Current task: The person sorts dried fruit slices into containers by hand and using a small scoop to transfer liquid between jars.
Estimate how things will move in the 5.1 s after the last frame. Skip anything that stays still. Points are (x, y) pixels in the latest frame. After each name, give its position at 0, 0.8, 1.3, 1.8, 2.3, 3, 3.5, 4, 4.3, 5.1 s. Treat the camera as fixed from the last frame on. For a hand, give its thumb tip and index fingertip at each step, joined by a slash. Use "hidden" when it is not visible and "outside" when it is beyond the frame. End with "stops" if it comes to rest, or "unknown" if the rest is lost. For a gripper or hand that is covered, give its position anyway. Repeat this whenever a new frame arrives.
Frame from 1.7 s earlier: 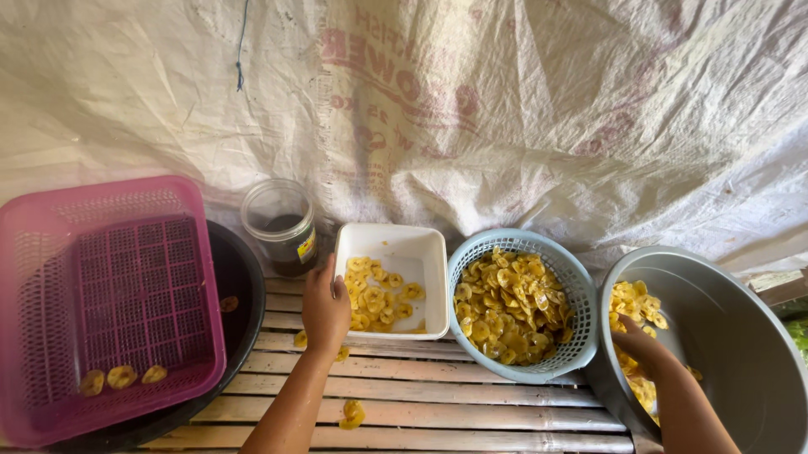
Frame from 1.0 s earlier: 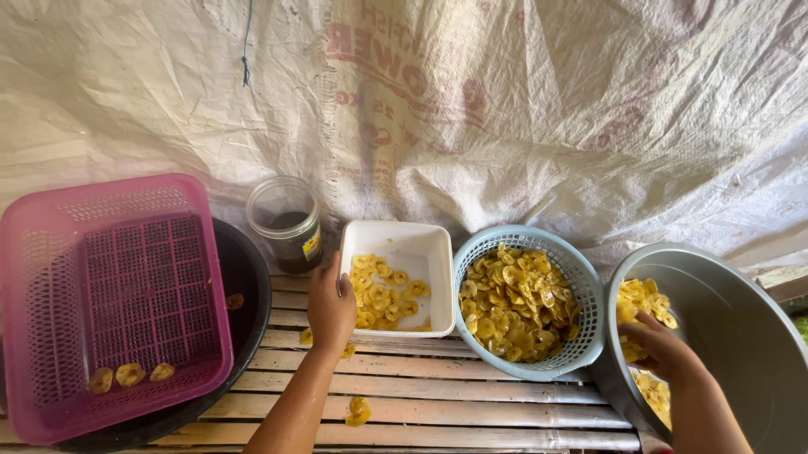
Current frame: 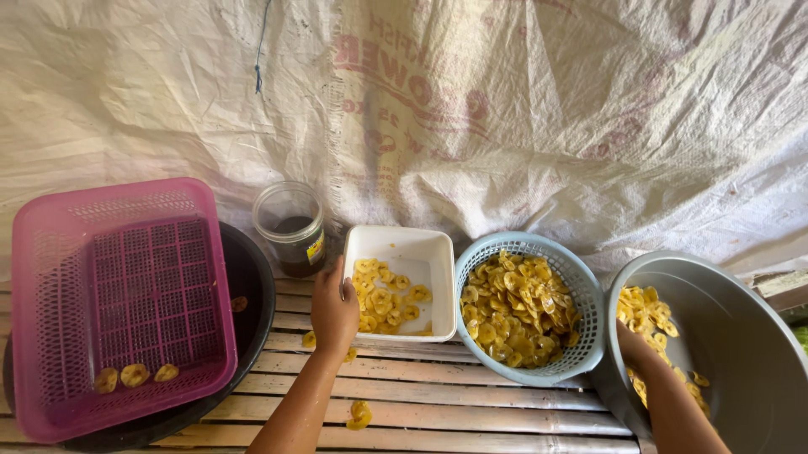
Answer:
clear jar of dark syrup: (292, 230) (292, 230) (292, 230) (293, 242) (309, 240) (319, 242) stops
green plastic scoop: hidden hidden hidden (285, 247) (285, 247) (300, 233) (321, 243) (349, 237) (395, 238) (360, 222)
handful of yellow banana chips: (627, 334) (630, 293) (401, 284) hidden hidden hidden hidden hidden hidden hidden
left hand: (348, 281)/(341, 258) (345, 284)/(337, 261) (355, 278)/(344, 263) (268, 212)/(255, 197) (286, 214)/(286, 207) (298, 225)/(295, 215) stops
right hand: (580, 336)/(584, 313) (632, 279)/(622, 255) (402, 281)/(398, 259) (327, 238)/(330, 224) (338, 238)/(341, 227) (340, 236)/(338, 230) (356, 237)/(355, 234) (414, 236)/(407, 236) (458, 244)/(452, 243) (424, 228)/(424, 222)

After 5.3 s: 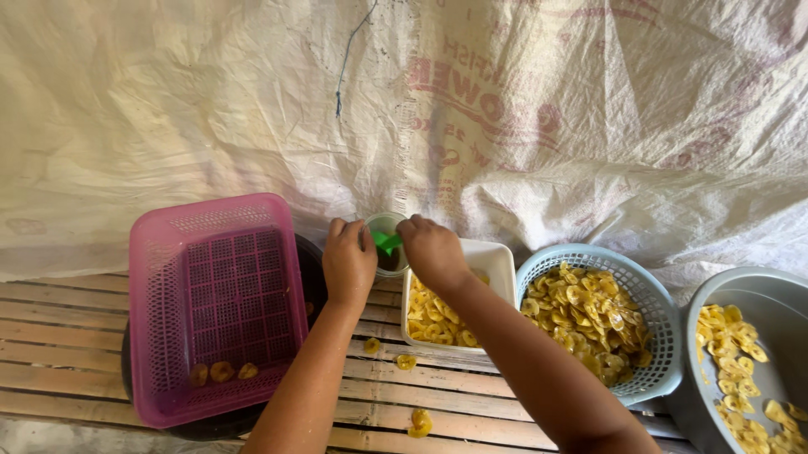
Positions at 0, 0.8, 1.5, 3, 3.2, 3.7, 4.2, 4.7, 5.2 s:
white square plastic tub: (454, 296) (454, 296) (454, 296) (454, 296) (454, 296) (454, 296) (454, 296) (461, 274) (458, 292)
clear jar of dark syrup: (385, 246) (385, 243) (387, 244) (389, 243) (389, 243) (372, 246) (355, 243) stops
green plastic scoop: (386, 242) (406, 244) (483, 283) (470, 261) (475, 281) (389, 240) (364, 232) stops
left hand: (366, 229)/(363, 223) (363, 227)/(360, 223) (364, 227)/(361, 222) (365, 225)/(362, 220) (364, 225)/(360, 221) (345, 219)/(343, 216) (381, 263)/(366, 252) (410, 285)/(407, 283) (406, 298)/(403, 284)
right hand: (405, 240)/(404, 235) (459, 240)/(455, 239) (516, 289)/(516, 287) (524, 265)/(522, 262) (510, 288)/(510, 285) (423, 240)/(423, 225) (502, 320)/(516, 288) (518, 298)/(532, 271) (516, 315)/(527, 281)

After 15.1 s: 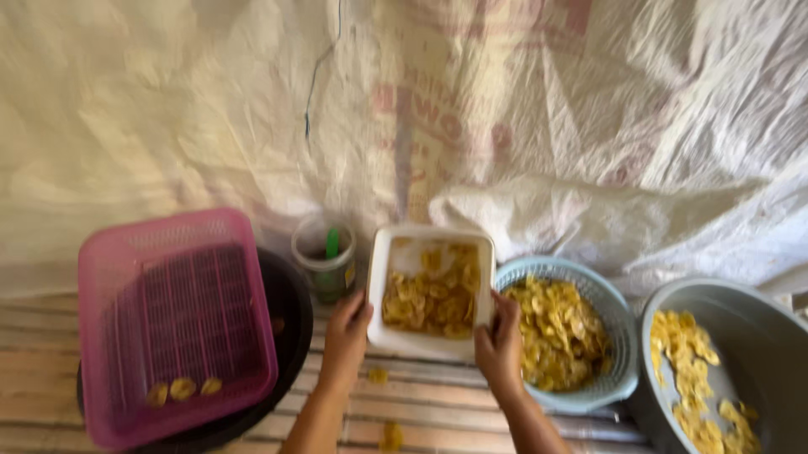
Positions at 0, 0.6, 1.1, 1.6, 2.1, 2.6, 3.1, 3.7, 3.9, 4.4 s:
white square plastic tub: (431, 293) (427, 306) (428, 307) (427, 303) (427, 303) (432, 305) (429, 309) (430, 297) stops

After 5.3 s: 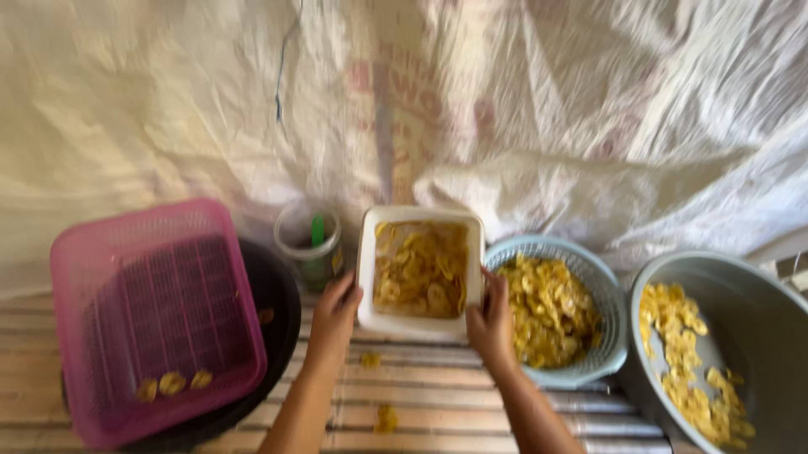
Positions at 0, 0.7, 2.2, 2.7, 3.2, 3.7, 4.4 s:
white square plastic tub: (419, 272) (420, 273) (419, 278) (414, 283) (418, 282) (418, 282) (417, 292)

